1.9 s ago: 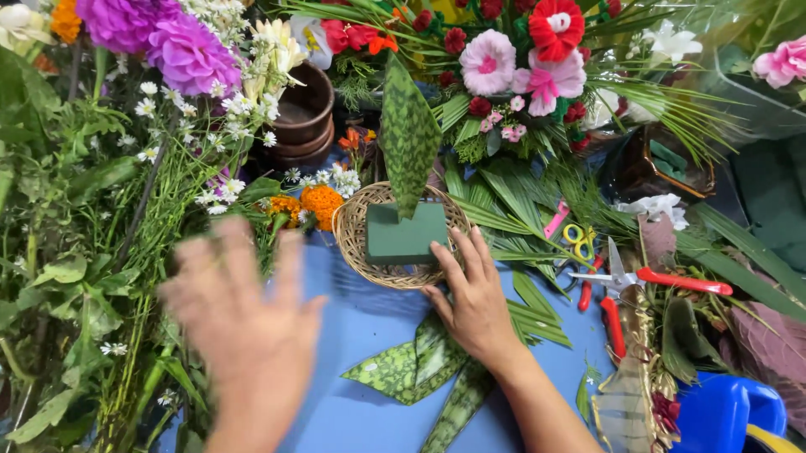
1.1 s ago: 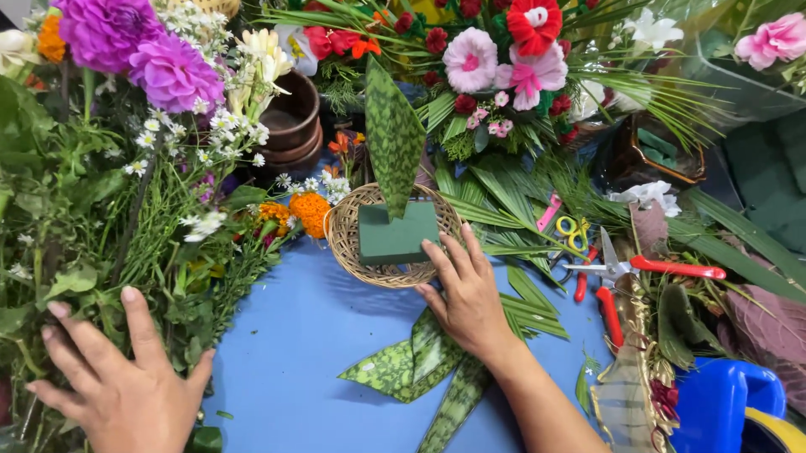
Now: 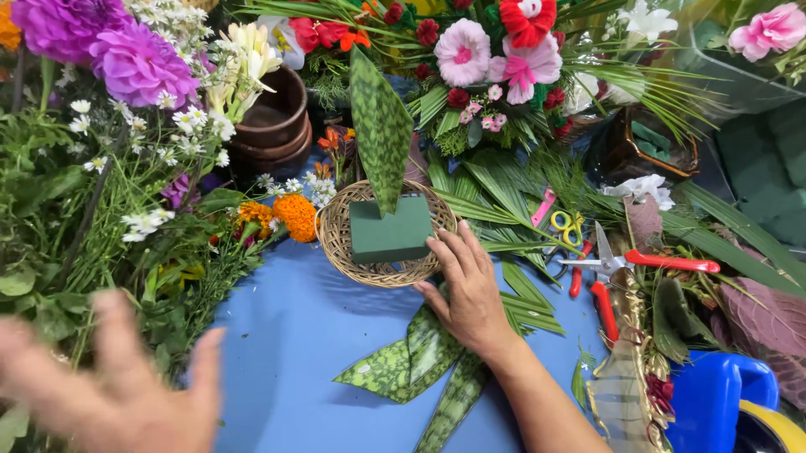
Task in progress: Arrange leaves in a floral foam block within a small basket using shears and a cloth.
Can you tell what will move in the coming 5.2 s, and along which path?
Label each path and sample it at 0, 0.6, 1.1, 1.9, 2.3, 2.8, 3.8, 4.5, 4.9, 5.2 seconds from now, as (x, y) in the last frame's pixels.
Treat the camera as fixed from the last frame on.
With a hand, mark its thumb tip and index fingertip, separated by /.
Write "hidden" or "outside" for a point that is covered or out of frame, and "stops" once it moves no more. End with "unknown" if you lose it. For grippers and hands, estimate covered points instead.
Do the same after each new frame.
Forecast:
wicker basket: (385, 237) (394, 236) (395, 238) (389, 249) (390, 249) (397, 249) (396, 246) (404, 243) stops
large diamond-shaped snake plant leaf: (380, 128) (383, 131) (375, 132) (360, 141) (372, 142) (385, 139) (359, 135) (385, 136) stops
wide snake plant leaf: (428, 344) (428, 344) (428, 344) (428, 344) (428, 344) (428, 344) (486, 280) (510, 224) (488, 244) (461, 254)
pile of cut palm leaves: (492, 199) (492, 199) (491, 197) (488, 193) (500, 196) (509, 193) (490, 187) stops
left hand: (221, 322)/(104, 297) (379, 260)/(362, 196) (374, 264)/(362, 203) (358, 280)/(350, 215) (367, 278)/(357, 213) (374, 273)/(364, 212) (381, 263)/(367, 217) (391, 265)/(380, 215) stops
right hand: (417, 283)/(430, 241) (414, 282)/(424, 241) (522, 246)/(526, 210) (452, 254)/(445, 226) (477, 237)/(486, 230) (540, 238)/(553, 226) (498, 293)/(491, 278) (528, 237)/(534, 225) (513, 252)/(534, 240) (475, 364)/(473, 334)

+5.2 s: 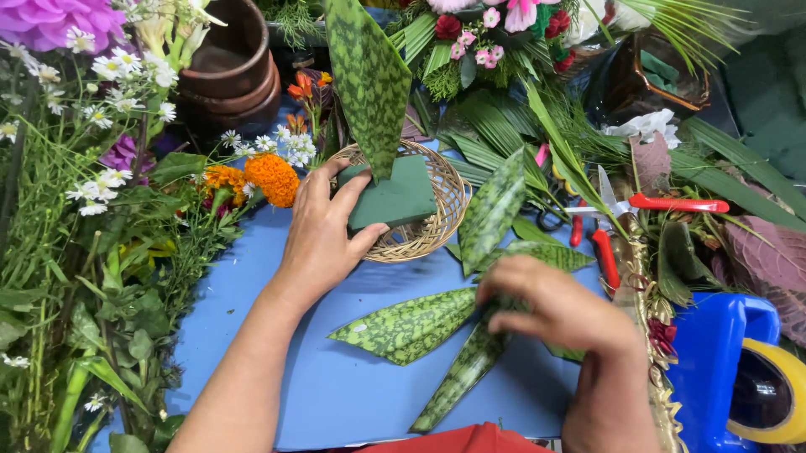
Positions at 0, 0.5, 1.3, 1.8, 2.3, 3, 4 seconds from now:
wicker basket: (398, 204) (397, 205) (397, 207) (396, 207) (400, 218) (409, 242) (404, 235)
green floral foam block: (392, 195) (391, 195) (392, 197) (391, 197) (392, 208) (397, 228) (391, 223)
large diamond-shaped snake plant leaf: (369, 82) (374, 77) (376, 81) (373, 81) (375, 96) (390, 113) (372, 109)
narrow snake plant leaf: (466, 367) (465, 392) (495, 198) (568, 193) (495, 261) (493, 287) (493, 287)
left hand: (382, 229)/(369, 173) (384, 231)/(367, 177) (382, 231)/(370, 175) (382, 233)/(369, 176) (379, 251)/(369, 188) (383, 268)/(374, 206) (373, 262)/(365, 200)
right hand: (482, 328)/(478, 296) (487, 367)/(498, 359) (515, 197)/(518, 185) (577, 182)/(589, 161) (499, 223)/(488, 210) (468, 179)/(495, 128) (478, 110)/(488, 97)

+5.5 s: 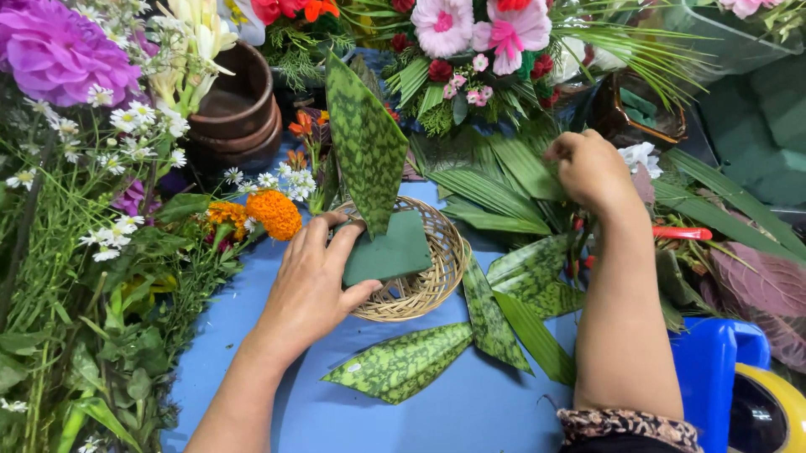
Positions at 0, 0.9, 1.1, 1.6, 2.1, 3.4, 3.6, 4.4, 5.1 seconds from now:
wide snake plant leaf: (528, 267) (528, 267) (528, 267) (535, 260) (512, 282) stops
narrow snake plant leaf: (489, 317) (489, 317) (489, 317) (489, 317) (489, 317) (495, 280) (497, 241) (465, 221) (465, 221)
pile of cut palm leaves: (506, 182) (513, 170) (516, 172) (516, 172) (516, 172) (516, 172) (516, 172) (508, 168) (496, 165)
trimmed palm leaf piece: (536, 337) (536, 337) (536, 337) (536, 337) (538, 338) (475, 296) stops
right hand: (565, 163)/(554, 158) (524, 233)/(515, 223) (522, 231)/(523, 229) (483, 313)/(492, 253) (525, 326)/(536, 299) (478, 267)/(478, 230) (491, 226)/(497, 200) (525, 201)/(529, 184) (549, 211)/(555, 195)

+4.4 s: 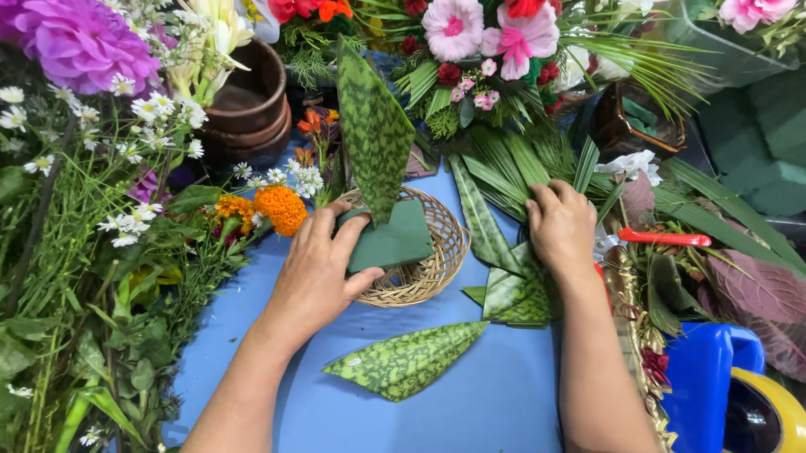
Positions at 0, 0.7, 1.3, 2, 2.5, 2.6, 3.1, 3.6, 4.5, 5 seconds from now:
wide snake plant leaf: (514, 279) (514, 279) (519, 286) (518, 230) (508, 238) stops
narrow snake plant leaf: (480, 220) (480, 220) (480, 220) (480, 220) (480, 220) (466, 218) (499, 198) (503, 190) (546, 217) (547, 209)
right hand: (529, 204)/(532, 188) (552, 215)/(558, 199) (527, 267)/(525, 244) (528, 217)/(523, 207) (468, 258)/(481, 218) (473, 255)/(483, 222) (512, 228)/(516, 221) (521, 222)/(528, 211) (564, 217)/(562, 206) (567, 196)/(555, 200)

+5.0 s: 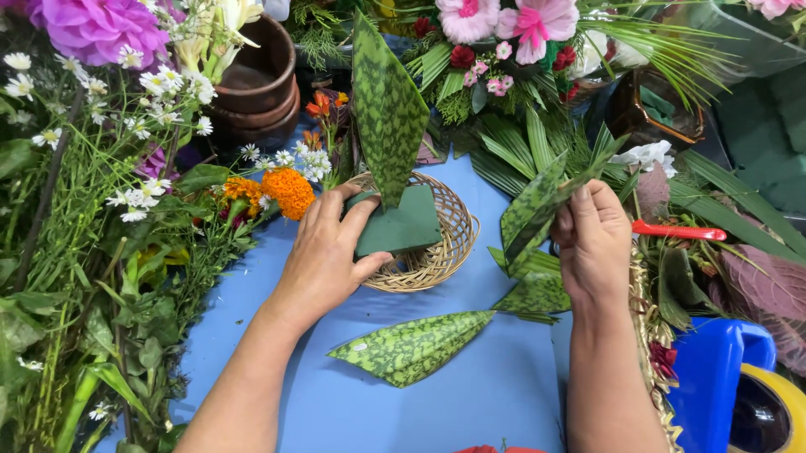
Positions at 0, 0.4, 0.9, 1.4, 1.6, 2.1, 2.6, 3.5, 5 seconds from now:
large diamond-shaped snake plant leaf: (388, 109) (387, 108) (392, 109) (395, 109) (396, 110) (394, 110) (398, 110) (398, 105) (407, 105)
narrow snake plant leaf: (563, 195) (581, 201) (583, 178) (587, 132) (545, 128) (507, 124) (507, 124) (521, 128) (529, 132)
right hand: (582, 184)/(569, 188) (560, 201)/(578, 193) (533, 215)/(533, 207) (535, 165)/(536, 166) (494, 161)/(494, 165) (467, 173)/(469, 184) (452, 168)/(458, 180) (467, 175)/(466, 188) (476, 173)/(474, 191)

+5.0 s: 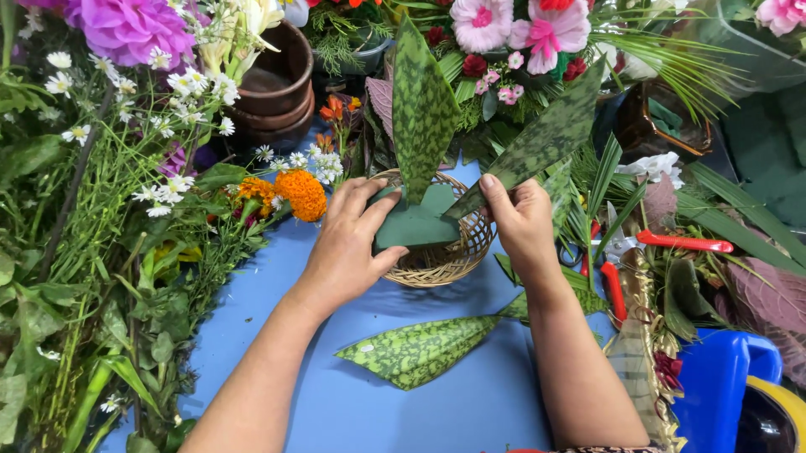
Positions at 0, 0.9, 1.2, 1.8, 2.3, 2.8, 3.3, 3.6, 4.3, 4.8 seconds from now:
wide snake plant leaf: (557, 199) (557, 199) (557, 199) (557, 199) (557, 199) (557, 199) (557, 199) (542, 223) (587, 177) (516, 212)
narrow snake plant leaf: (542, 138) (572, 126) (547, 135) (517, 193) (490, 257) stops
right hand: (487, 178)/(484, 195) (539, 176)/(540, 180) (523, 191)/(528, 191) (506, 234)/(514, 232) (499, 259)/(501, 238) (538, 263)/(532, 246) (546, 310)/(552, 259) (533, 248)/(555, 250) (586, 227)/(596, 211) (595, 230)/(588, 222)

